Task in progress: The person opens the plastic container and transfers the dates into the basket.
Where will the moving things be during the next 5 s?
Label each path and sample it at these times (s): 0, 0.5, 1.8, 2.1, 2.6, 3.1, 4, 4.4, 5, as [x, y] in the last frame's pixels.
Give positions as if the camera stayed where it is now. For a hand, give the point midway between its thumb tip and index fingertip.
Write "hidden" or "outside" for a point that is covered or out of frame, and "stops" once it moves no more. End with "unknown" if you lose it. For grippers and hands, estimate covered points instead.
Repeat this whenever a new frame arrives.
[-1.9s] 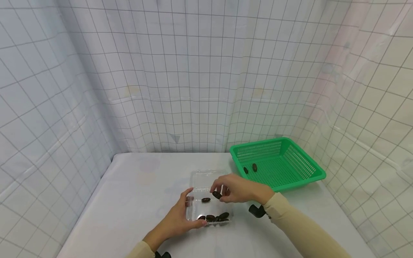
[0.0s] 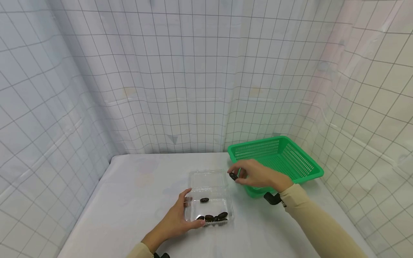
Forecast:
dark brown date: [233, 176] [238, 171] [248, 159] [249, 158] [249, 157] [247, 167] stops
right hand: [226, 178] [230, 173] [239, 161] [241, 159] [241, 158] [242, 158] [235, 158] [227, 163] [214, 179]

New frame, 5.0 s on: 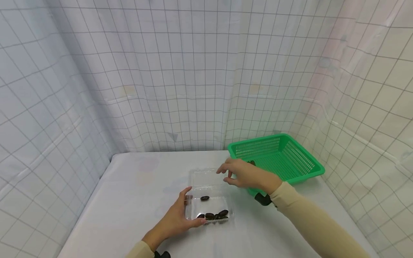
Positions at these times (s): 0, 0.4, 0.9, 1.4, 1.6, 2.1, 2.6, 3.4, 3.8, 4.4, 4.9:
dark brown date: [217, 216] [217, 216] [217, 216] [211, 211] [209, 210] [207, 206] [207, 207] [210, 202] [213, 199] [215, 196] [216, 191]
dark brown date: [210, 216] [210, 216] [210, 216] [208, 215] [204, 210] stops
right hand: [215, 178] [209, 191] [204, 208] [202, 213] [201, 210] [200, 209] [199, 206] [203, 204] [206, 201] [209, 198] [210, 193]

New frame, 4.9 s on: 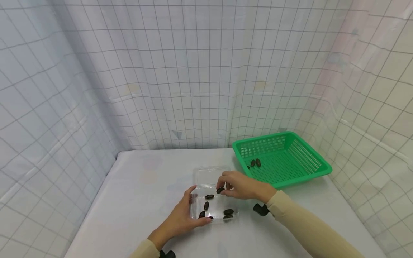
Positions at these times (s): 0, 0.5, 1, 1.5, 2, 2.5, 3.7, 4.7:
dark brown date: [220, 190] [222, 187] [227, 180] [234, 170] [243, 162] [251, 158] [257, 157] [251, 170]
right hand: [213, 192] [216, 190] [220, 183] [227, 172] [236, 165] [243, 160] [250, 158] [245, 157]

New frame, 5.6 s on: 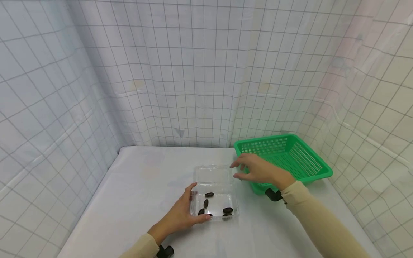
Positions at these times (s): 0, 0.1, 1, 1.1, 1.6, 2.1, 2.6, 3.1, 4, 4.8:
dark brown date: [206, 204] [206, 204] [206, 204] [206, 204] [206, 204] [211, 207] [213, 204] [216, 200] [219, 192] [225, 184]
right hand: [226, 173] [224, 176] [203, 200] [203, 201] [202, 206] [205, 208] [207, 205] [209, 202] [212, 194] [220, 186]

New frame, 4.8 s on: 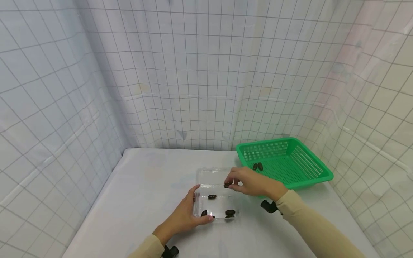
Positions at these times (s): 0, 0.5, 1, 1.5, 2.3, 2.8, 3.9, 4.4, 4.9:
dark brown date: [227, 185] [231, 181] [236, 176] [242, 170] [252, 162] [258, 157] [255, 173] stops
right hand: [221, 187] [225, 183] [230, 179] [236, 173] [245, 163] [251, 159] [252, 160] [246, 163] [237, 172]

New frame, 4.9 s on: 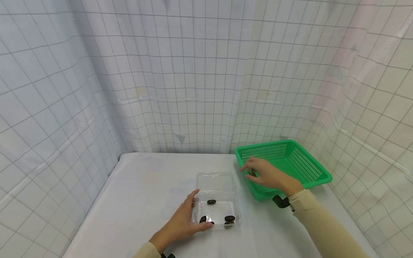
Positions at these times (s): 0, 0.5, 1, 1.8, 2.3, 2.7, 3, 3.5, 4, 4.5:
dark brown date: [230, 218] [230, 218] [230, 218] [228, 217] [226, 213] [222, 212] [220, 213] [220, 213] [220, 212] [220, 209]
right hand: [236, 175] [226, 186] [221, 200] [218, 219] [217, 217] [214, 213] [213, 212] [213, 214] [214, 212] [213, 209]

